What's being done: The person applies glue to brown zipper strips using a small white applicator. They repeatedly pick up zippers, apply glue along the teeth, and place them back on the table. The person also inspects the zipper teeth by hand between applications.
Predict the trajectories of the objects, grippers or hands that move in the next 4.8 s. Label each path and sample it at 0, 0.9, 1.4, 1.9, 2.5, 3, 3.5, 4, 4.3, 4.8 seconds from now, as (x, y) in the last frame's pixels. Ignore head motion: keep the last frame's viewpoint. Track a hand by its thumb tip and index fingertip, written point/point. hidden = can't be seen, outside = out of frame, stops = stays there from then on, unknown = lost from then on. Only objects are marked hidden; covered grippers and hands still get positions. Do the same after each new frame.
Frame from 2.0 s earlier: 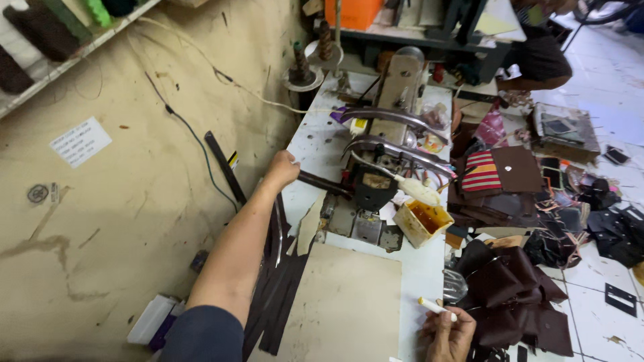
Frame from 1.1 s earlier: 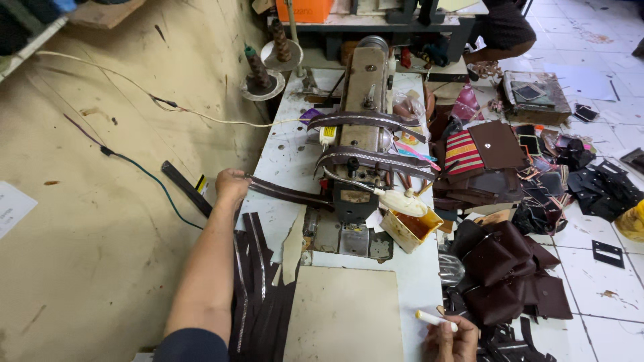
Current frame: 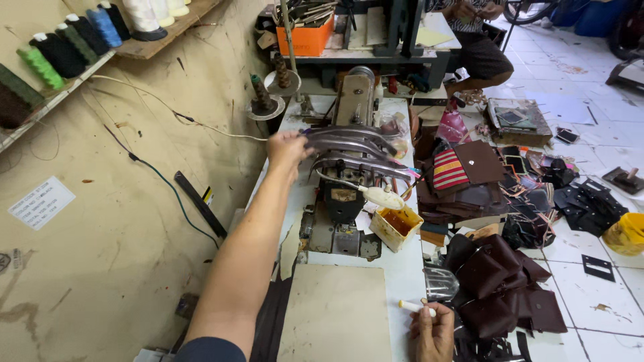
brown zipper strip with metal teeth: hidden hidden (245, 357) (245, 357) (254, 346) (311, 347) (363, 317) (367, 329) (350, 323) (346, 333)
small white glue applicator: (417, 308) (416, 307) (416, 310) (418, 307) (417, 307) (422, 307) (427, 311) (423, 307) (412, 296) (372, 269)
left hand: (305, 140)/(301, 134) (280, 139)/(274, 141) (181, 248)/(186, 242) outside outside (305, 332)/(306, 323) (360, 255)/(361, 252) (363, 268)/(365, 257) (348, 259)/(351, 249) (341, 271)/(345, 262)
right hand: (427, 310)/(426, 307) (425, 308)/(426, 305) (428, 310)/(430, 313) (429, 310)/(430, 312) (428, 312)/(429, 313) (435, 310)/(433, 311) (439, 311)/(436, 311) (435, 307)/(433, 305) (419, 296)/(420, 290) (369, 275)/(379, 274)

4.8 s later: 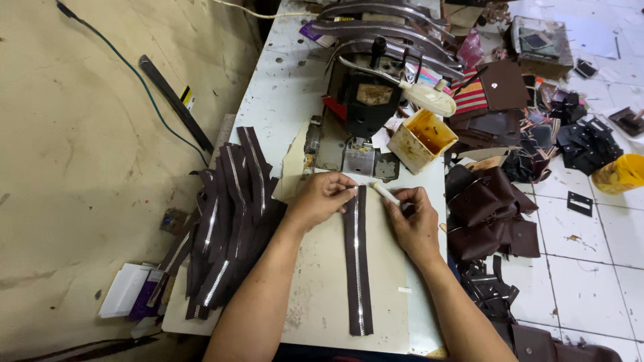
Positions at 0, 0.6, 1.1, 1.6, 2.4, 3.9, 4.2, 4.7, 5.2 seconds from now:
brown zipper strip with metal teeth: (357, 259) (380, 276) (388, 279) (418, 277) (453, 278) (448, 274) (450, 271) (450, 284) (460, 314)
left hand: (354, 194)/(358, 185) (390, 213)/(395, 206) (404, 216)/(408, 220) (409, 217)/(406, 201) (411, 268)/(400, 246) (410, 274)/(394, 251) (412, 275)/(396, 253) (420, 277)/(402, 250) (411, 286)/(396, 264)
right hand: (385, 200)/(397, 199) (404, 205)/(393, 205) (413, 204)/(407, 215) (442, 227)/(424, 217) (434, 271)/(431, 273) (438, 257)/(433, 269) (443, 254)/(435, 260) (463, 260)/(450, 269) (489, 282)/(476, 289)

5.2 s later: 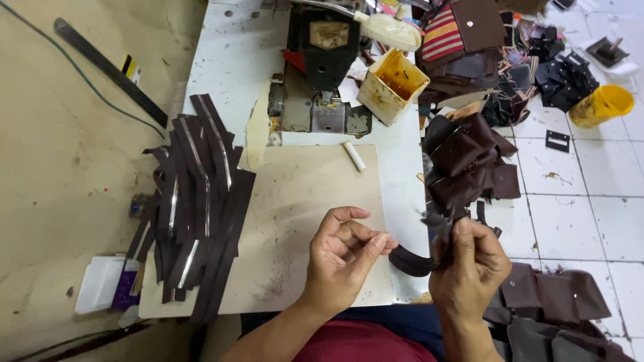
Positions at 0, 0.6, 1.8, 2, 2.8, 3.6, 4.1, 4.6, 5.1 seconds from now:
brown zipper strip with metal teeth: (435, 259) (438, 250) (435, 231) (426, 226) (425, 229) (437, 230) (443, 237) (442, 239) (421, 237)
left hand: (384, 239)/(368, 219) (402, 246)/(384, 215) (387, 219)/(371, 195) (378, 218)/(363, 196) (375, 220)/(358, 194) (381, 222)/(369, 200) (384, 233)/(375, 210) (380, 232)/(376, 212) (408, 261)/(388, 220)
right hand: (464, 224)/(452, 233) (470, 213)/(454, 223) (444, 201)/(433, 191) (415, 216)/(414, 194) (406, 233)/(403, 205) (419, 239)/(409, 212) (422, 247)/(411, 226) (423, 248)/(410, 229) (423, 223)/(436, 189)

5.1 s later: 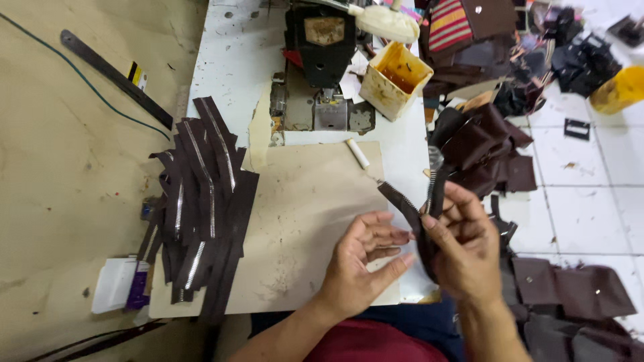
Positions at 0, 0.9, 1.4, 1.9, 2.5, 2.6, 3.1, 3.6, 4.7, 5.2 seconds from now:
brown zipper strip with metal teeth: (427, 236) (353, 225) (351, 224) (350, 224) (351, 218) (351, 218) (349, 217) (349, 219) (321, 188) (375, 171)
small white glue applicator: (358, 153) (358, 153) (358, 153) (358, 153) (358, 153) (358, 153) (358, 153) (358, 153) (358, 147) (421, 163)
left hand: (412, 261)/(392, 219) (343, 226)/(360, 208) (340, 225)/(353, 205) (340, 226)/(352, 209) (341, 223)/(349, 202) (341, 223)/(349, 201) (339, 221)/(346, 199) (338, 223)/(344, 202) (318, 190)/(292, 146) (368, 167)/(353, 130)
right hand: (428, 221)/(441, 186) (416, 233)/(423, 218) (410, 239)/(417, 223) (413, 239)/(417, 222) (420, 223)/(430, 208) (419, 222)/(429, 208) (422, 220)/(434, 205) (421, 223)/(434, 209) (362, 160)/(366, 151) (428, 169)/(428, 162)

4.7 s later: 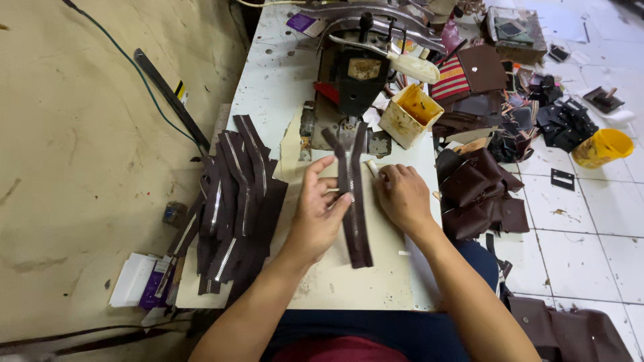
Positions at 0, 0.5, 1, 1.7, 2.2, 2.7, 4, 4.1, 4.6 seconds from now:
brown zipper strip with metal teeth: (351, 196) (388, 194) (389, 196) (392, 193) (390, 195) stops
small white glue applicator: (375, 171) (433, 187) (443, 187) (428, 199) (427, 199) (426, 201) (460, 113) (459, 115) (447, 98)
left hand: (348, 198)/(329, 159) (383, 189)/(372, 156) (404, 232)/(395, 196) (397, 217)/(394, 186) (398, 216)/(395, 180) (402, 205)/(394, 168) (402, 232)/(397, 156) (402, 233)/(396, 156) (404, 229)/(394, 152)
right hand: (378, 182)/(382, 175) (438, 193)/(437, 188) (440, 200)/(439, 192) (397, 248)/(422, 202) (398, 248)/(420, 205) (398, 248)/(418, 207) (463, 112)/(473, 102) (463, 113)/(470, 105) (451, 97)/(454, 91)

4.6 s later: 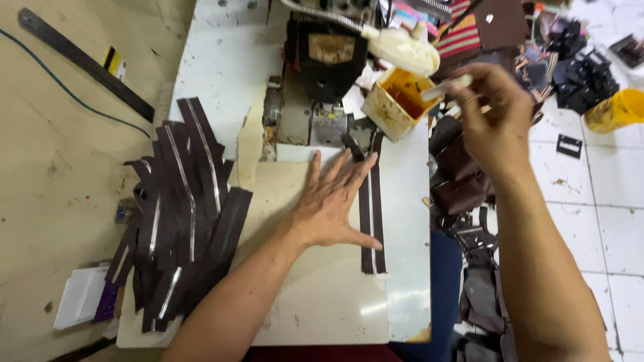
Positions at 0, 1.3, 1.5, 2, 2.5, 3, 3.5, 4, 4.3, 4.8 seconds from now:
small white glue applicator: (446, 88) (437, 151) (437, 176) (399, 159) (392, 158) (389, 163) (394, 176) (390, 181) (389, 197) (396, 184)
right hand: (451, 84)/(456, 76) (439, 140)/(429, 137) (449, 171)/(445, 161) (405, 153)/(405, 148) (397, 149)/(400, 145) (392, 158)/(397, 150) (394, 171)/(398, 164) (389, 180)/(394, 172) (385, 200)/(389, 192) (403, 180)/(406, 174)

